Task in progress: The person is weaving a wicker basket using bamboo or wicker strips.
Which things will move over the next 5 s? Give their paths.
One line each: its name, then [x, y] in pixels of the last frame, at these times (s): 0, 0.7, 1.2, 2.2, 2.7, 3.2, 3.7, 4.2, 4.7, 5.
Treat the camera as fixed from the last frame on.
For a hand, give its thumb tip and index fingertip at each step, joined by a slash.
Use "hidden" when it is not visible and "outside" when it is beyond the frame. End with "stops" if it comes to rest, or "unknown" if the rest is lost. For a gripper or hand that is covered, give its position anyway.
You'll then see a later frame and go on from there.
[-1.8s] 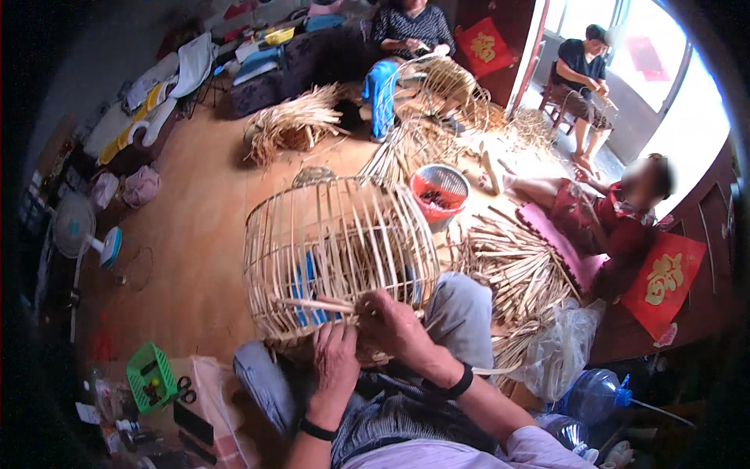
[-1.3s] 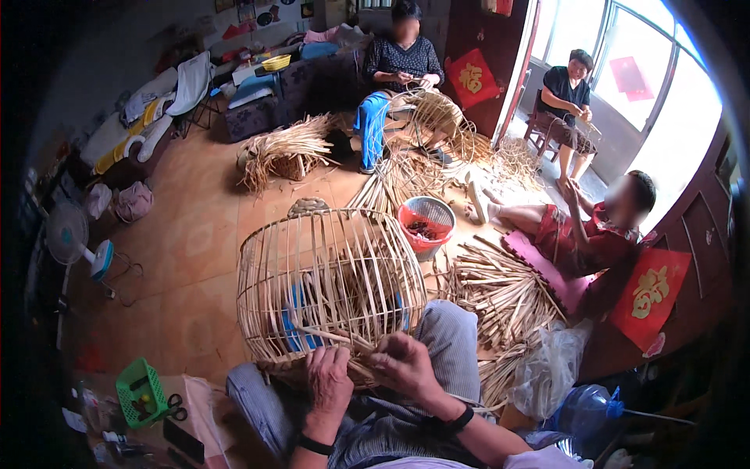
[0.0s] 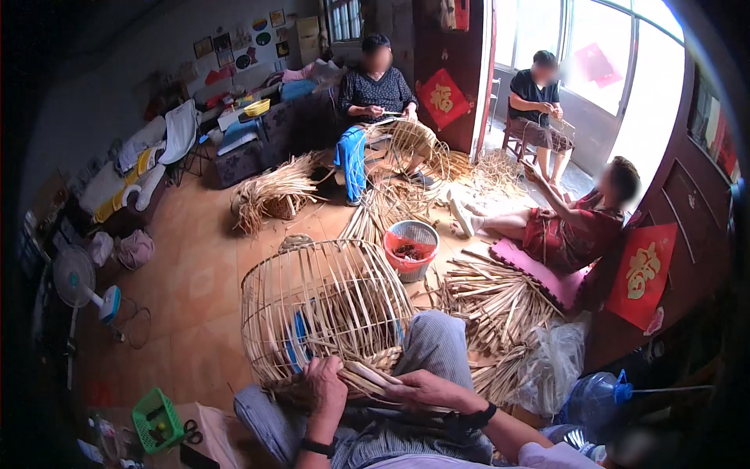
wicker weaving strips: [373, 375] [396, 363] stops
left hand: [335, 369]/[340, 366] [317, 384]/[328, 368] [242, 380]/[244, 377] [245, 372]/[240, 374] [239, 373]/[237, 373] [248, 375]/[246, 377] [250, 376]/[250, 378] [247, 373]/[245, 374] [244, 376]/[243, 377] [233, 373]/[236, 367]
right hand: [393, 388]/[393, 395] [470, 330]/[480, 313] [416, 309]/[419, 310] [420, 309]/[422, 309] [417, 308]/[419, 309] [423, 308]/[427, 309] [421, 305]/[426, 305] [423, 309]/[428, 309] [419, 311]/[422, 308] [421, 304]/[427, 305]

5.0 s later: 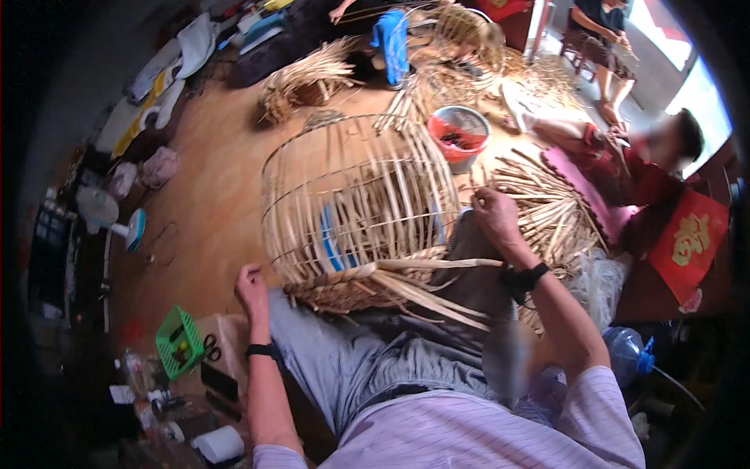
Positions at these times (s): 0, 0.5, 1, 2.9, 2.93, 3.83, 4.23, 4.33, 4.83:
wicker weaving strips: [428, 265] [429, 264] [429, 266] [430, 199] [425, 198] [383, 181] [372, 249] [374, 248] [402, 239]
left hand: [256, 275]/[258, 268] [364, 268]/[379, 246] [378, 260]/[388, 254] [389, 283]/[382, 267] [388, 281]/[382, 267] [388, 278]/[391, 261] [386, 280]/[390, 270] [387, 280]/[390, 270] [387, 277]/[392, 257]
right hand: [471, 199]/[477, 201] [476, 212]/[483, 196] [411, 301]/[419, 279] [392, 231]/[387, 228] [394, 234]/[390, 231] [398, 256]/[397, 236] [406, 266]/[416, 249] [411, 265]/[418, 252] [426, 260]/[441, 255]

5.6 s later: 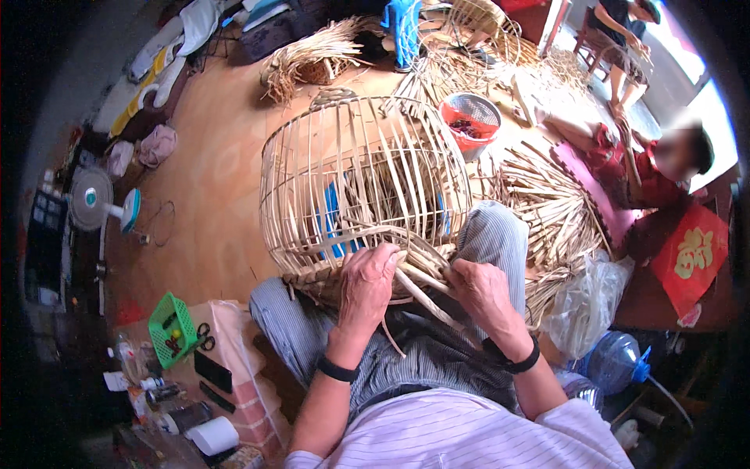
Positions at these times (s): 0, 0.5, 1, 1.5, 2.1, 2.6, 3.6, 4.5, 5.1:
wicker weaving strips: [416, 249] [406, 244] [438, 252] [419, 251] [424, 264] [427, 252] [447, 265] [437, 268] [457, 255]
left hand: [395, 257]/[395, 249] [353, 264]/[368, 251] [352, 260]/[370, 246] [366, 274]/[385, 251] [367, 270]/[378, 252] [366, 266]/[382, 245] [392, 256]/[400, 245] [388, 272]/[408, 246] [405, 271]/[413, 250]
right hand: [447, 274]/[461, 273] [431, 249]/[443, 246] [516, 243]/[510, 251] [434, 269]/[438, 248] [394, 315]/[389, 306] [447, 241]/[442, 237] [490, 271]/[501, 269] [434, 305]/[443, 289] [527, 251]/[497, 262]

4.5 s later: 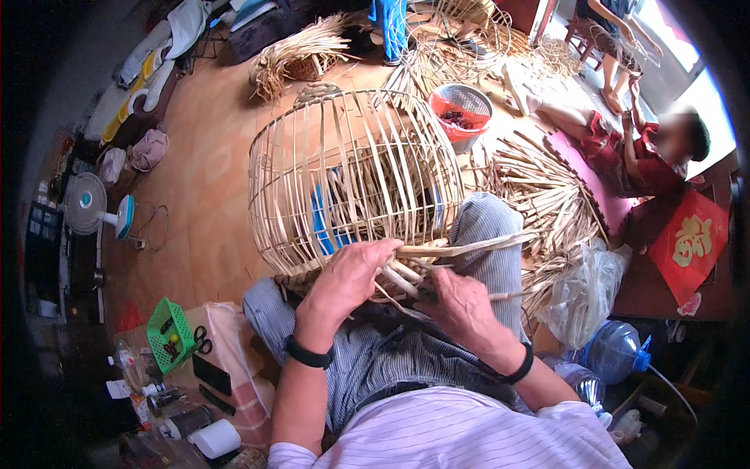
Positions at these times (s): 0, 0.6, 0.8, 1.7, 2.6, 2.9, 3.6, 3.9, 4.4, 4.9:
wicker basket frame: [355, 191] [347, 197] [349, 196] [348, 196] [342, 201] [348, 197] [356, 195] [362, 195] [356, 195] [355, 186]
wicker weaving strips: [428, 264] [446, 250] [445, 242] [413, 196] [392, 154] [401, 176] [416, 208] [415, 261] [422, 220] [393, 216]
left hand: [379, 270]/[398, 243] [396, 268]/[402, 246] [396, 260]/[399, 245] [396, 262]/[390, 225] [398, 241]/[392, 222] [398, 238]/[391, 221] [400, 240]/[384, 224] [395, 244]/[385, 230] [403, 249]/[392, 249] [371, 246]/[363, 256]
right hand: [427, 302]/[435, 285] [518, 245]/[487, 256] [512, 242]/[490, 238] [417, 174]/[412, 176] [404, 190]/[403, 167] [416, 186]/[426, 178] [444, 232]/[444, 227] [438, 272]/[443, 268] [435, 230]/[439, 236] [394, 234]/[395, 245]

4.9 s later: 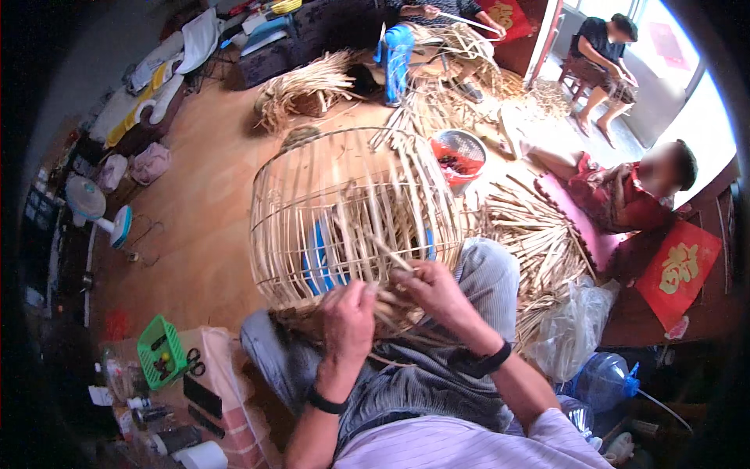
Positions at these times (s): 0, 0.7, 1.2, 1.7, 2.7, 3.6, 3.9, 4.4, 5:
wicker basket frame: [356, 229] [359, 230] [352, 238] [345, 240] stops
wicker weaving strips: [390, 258] [381, 302] [409, 306] [384, 300] [392, 301] [386, 305] [415, 239] [389, 222] [341, 206]
left hand: [369, 286]/[361, 295] [328, 280]/[334, 272] [312, 290]/[322, 271] [337, 295]/[351, 277] [341, 293]/[354, 280] [367, 308]/[360, 287] [367, 296]/[357, 286] [346, 296]/[348, 285] [359, 312]/[356, 285]
right hand: [391, 275]/[391, 285] [422, 293]/[405, 309] [531, 280]/[521, 289] [413, 308]/[418, 285] [426, 303]/[435, 295] [408, 310]/[393, 328] [533, 237]/[505, 254] [355, 262]/[362, 258] [347, 260]/[353, 254]

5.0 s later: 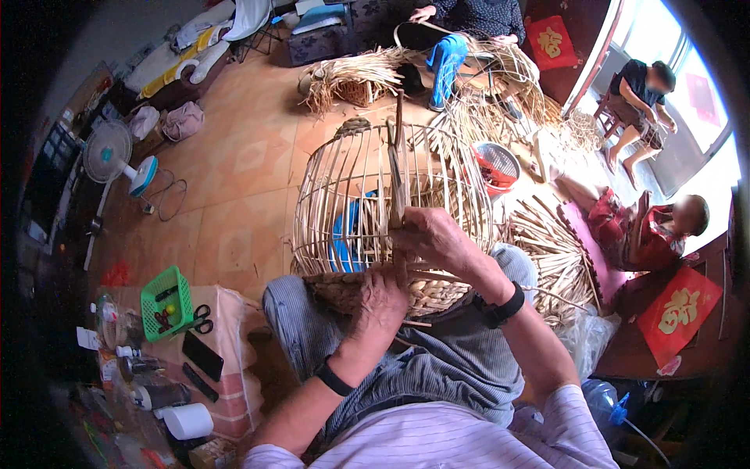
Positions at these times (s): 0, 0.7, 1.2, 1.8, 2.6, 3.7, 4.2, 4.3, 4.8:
wicker weaving strips: [397, 188] [387, 204] [344, 253] [340, 230] [341, 224] [387, 212] [392, 219] [396, 224] [416, 235]
left hand: [391, 292]/[393, 266] [400, 278]/[399, 271] [387, 279]/[390, 268] [381, 282]/[374, 268] [380, 277]/[379, 264] [402, 274]/[412, 263] [397, 274]/[402, 269] [400, 272]/[404, 268] [400, 270]/[405, 257]
right hand: [396, 237]/[401, 233] [399, 255]/[408, 249] [391, 262]/[390, 244] [376, 255]/[384, 239] [379, 249]/[386, 238] [407, 259]/[423, 239] [423, 267]/[434, 265] [425, 270]/[438, 271] [432, 236]/[452, 234]

